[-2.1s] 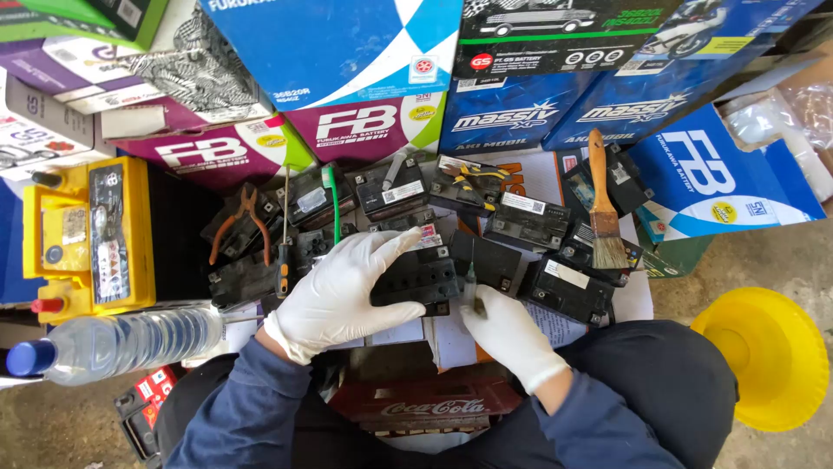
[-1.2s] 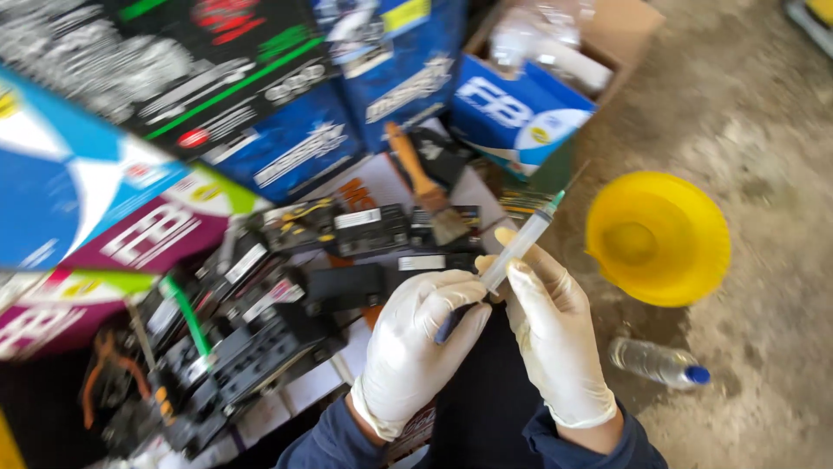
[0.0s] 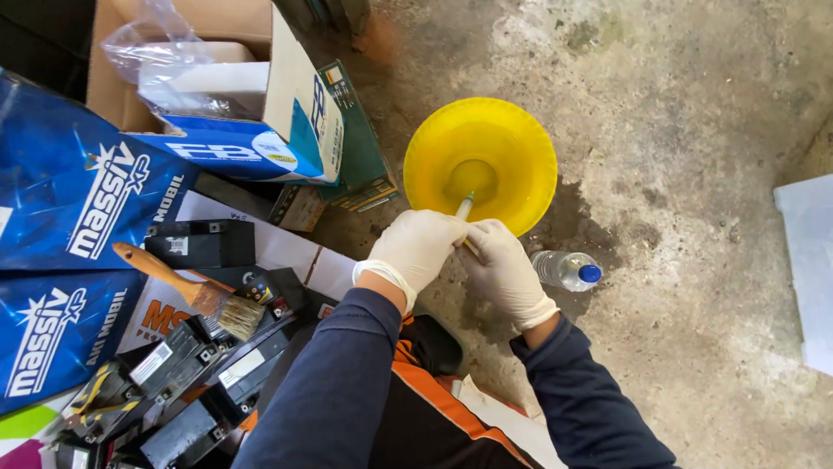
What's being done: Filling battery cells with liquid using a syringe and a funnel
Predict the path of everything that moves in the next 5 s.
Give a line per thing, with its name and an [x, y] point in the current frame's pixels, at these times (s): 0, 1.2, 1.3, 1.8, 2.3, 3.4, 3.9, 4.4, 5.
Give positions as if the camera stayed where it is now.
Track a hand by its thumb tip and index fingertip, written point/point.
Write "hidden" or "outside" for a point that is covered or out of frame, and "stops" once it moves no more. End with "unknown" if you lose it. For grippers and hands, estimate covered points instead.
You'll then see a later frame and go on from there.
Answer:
clear plastic syringe with green needle hub: [462, 215] [454, 199] [456, 198] [458, 195] stops
left hand: [452, 244]/[454, 237] [449, 218]/[448, 201] [446, 225]/[448, 202] [451, 227]/[445, 221] [449, 227]/[442, 229] stops
right hand: [459, 252]/[459, 245] [452, 224]/[449, 209] [454, 222]/[448, 202] [461, 217]/[453, 197] [463, 215]/[455, 194] [458, 212]/[453, 193] stops

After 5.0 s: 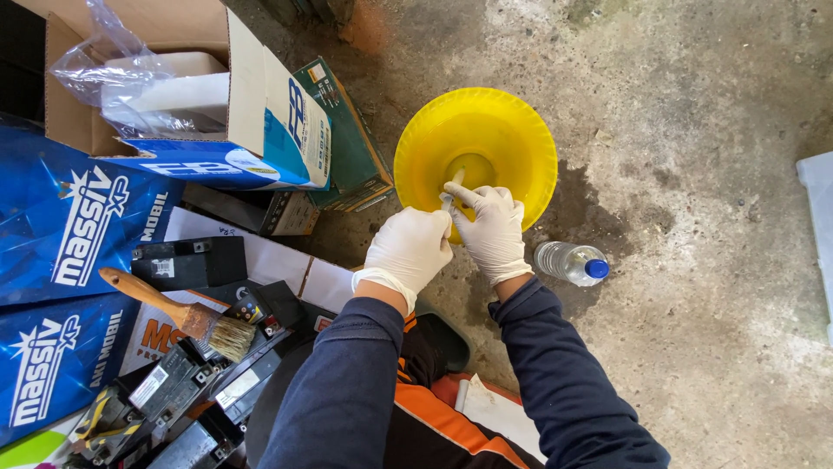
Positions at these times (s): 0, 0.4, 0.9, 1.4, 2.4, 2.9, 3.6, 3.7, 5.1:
clear plastic syringe with green needle hub: [453, 189] [453, 189] [453, 188] [453, 188] [452, 187] [453, 187] [450, 189] [452, 188] [390, 231]
left hand: [440, 232]/[435, 235] [441, 233]/[436, 235] [442, 232]/[436, 235] [441, 231]/[435, 235] [442, 229]/[434, 234] [441, 228]/[434, 235] [440, 231]/[434, 237] [438, 232]/[432, 237] [371, 282]/[367, 263]
right hand: [451, 209]/[446, 191] [451, 209]/[446, 192] [452, 209]/[448, 190] [453, 209]/[447, 191] [450, 206]/[447, 190] [452, 208]/[447, 190] [451, 209]/[446, 190] [452, 209]/[446, 190] [386, 240]/[376, 223]

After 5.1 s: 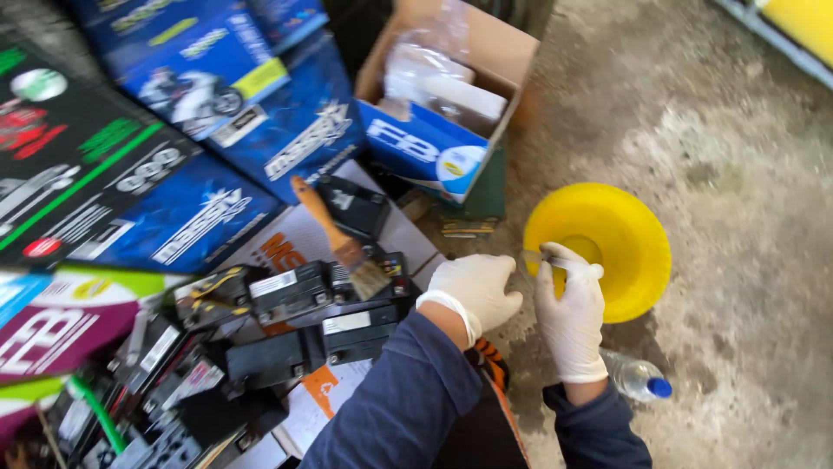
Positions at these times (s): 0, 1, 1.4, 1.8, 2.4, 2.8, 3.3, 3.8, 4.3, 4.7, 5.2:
clear plastic syringe with green needle hub: [553, 261] [183, 324] outside [20, 398] outside outside outside [27, 444] outside [8, 438] [29, 451]
left hand: [522, 292]/[509, 277] outside outside/[4, 455] outside/[18, 465] outside outside outside outside outside/[47, 456] outside/[58, 452] outside/[73, 448]
right hand: [544, 266]/[543, 249] [179, 356]/[153, 281] outside [15, 444]/outside outside outside outside outside outside [19, 467]/outside outside

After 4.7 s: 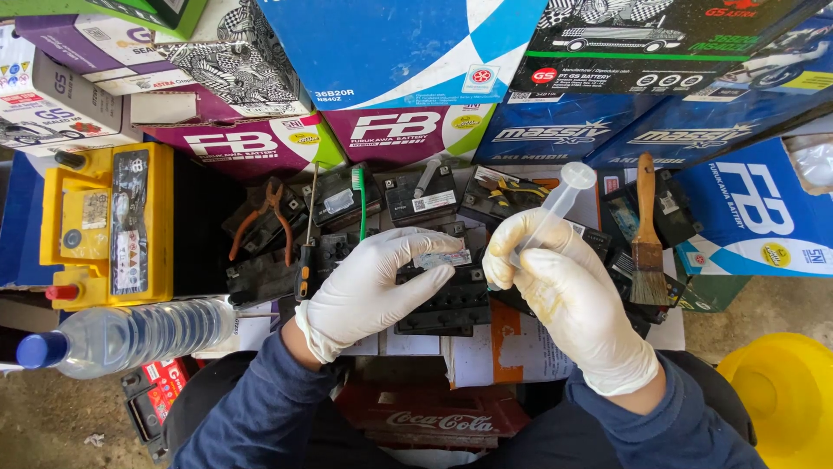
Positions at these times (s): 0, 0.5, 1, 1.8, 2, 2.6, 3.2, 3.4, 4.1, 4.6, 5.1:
clear plastic syringe with green needle hub: [538, 231] [522, 248] [538, 272] [543, 296] [559, 301] [556, 288] [551, 293] [548, 295] [553, 302] [555, 305] [547, 289]
left hand: [451, 272]/[464, 249] [494, 308]/[504, 262] [509, 300]/[493, 279] [501, 323]/[501, 277] [449, 364]/[443, 238] [408, 336]/[419, 263] [409, 337]/[418, 263] [411, 337]/[420, 264] [415, 348]/[420, 264] [418, 300]/[424, 265] [418, 275]/[423, 269]
right hand: [524, 258]/[500, 253] [507, 267]/[478, 251] [633, 286]/[516, 201] [606, 263]/[518, 224] [645, 266]/[524, 226] [637, 242]/[515, 207] [642, 265]/[507, 212] [638, 268]/[506, 216] [653, 277]/[501, 227] [657, 292]/[502, 229] [627, 251]/[506, 228]

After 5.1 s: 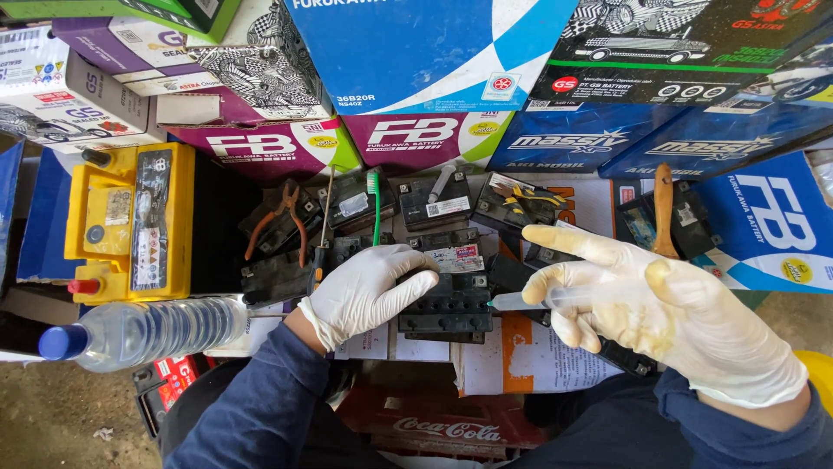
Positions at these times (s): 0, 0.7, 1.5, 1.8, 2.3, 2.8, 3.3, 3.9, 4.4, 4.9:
clear plastic syringe with green needle hub: [566, 297] [565, 296] [563, 296] [563, 297] [562, 299] [558, 300] [560, 293] [582, 307] [573, 299] [572, 305]
left hand: [432, 280]/[437, 274] [437, 277]/[446, 272] [440, 278]/[443, 275] [439, 278]/[442, 275] [440, 278]/[444, 273] [436, 281]/[446, 272] [436, 277]/[451, 271] [449, 275]/[449, 279] stops
right hand: [652, 261]/[524, 235] [645, 257]/[523, 234] [644, 262]/[521, 237] [643, 262]/[520, 236] [640, 266]/[519, 239] [648, 266]/[505, 225] [641, 252]/[501, 223] [704, 288]/[531, 238] [660, 269]/[531, 232] [658, 278]/[530, 236]

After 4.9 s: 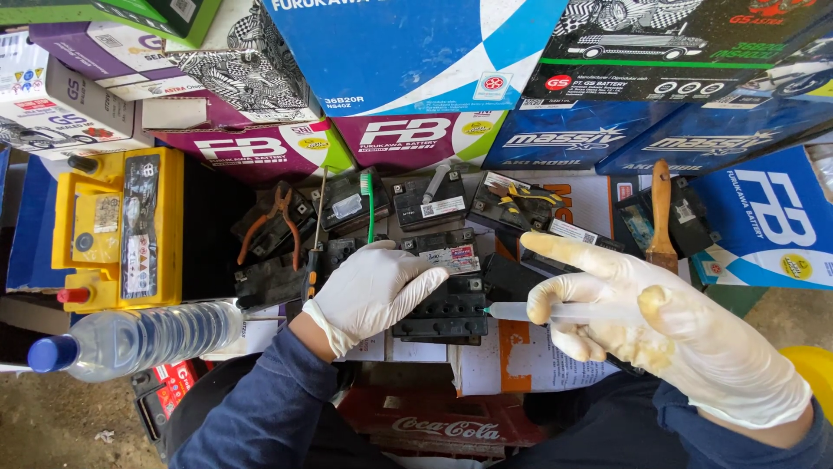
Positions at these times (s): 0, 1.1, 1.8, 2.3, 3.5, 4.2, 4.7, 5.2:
clear plastic syringe with green needle hub: [564, 313] [559, 312] [556, 311] [552, 310] [545, 310] [542, 306] [535, 280] [517, 260]
left hand: [440, 278]/[434, 286] [440, 279]/[435, 284] [440, 279]/[429, 285] [442, 279]/[435, 283] [442, 279]/[429, 286] [443, 281]/[435, 283] [445, 295]/[434, 282] [443, 345]/[438, 262]
right hand: [649, 289]/[522, 240] [642, 286]/[521, 240] [630, 286]/[520, 240] [622, 279]/[518, 239] [604, 277]/[516, 241] [563, 315]/[522, 285] [545, 289]/[508, 243] [537, 255]/[497, 231]

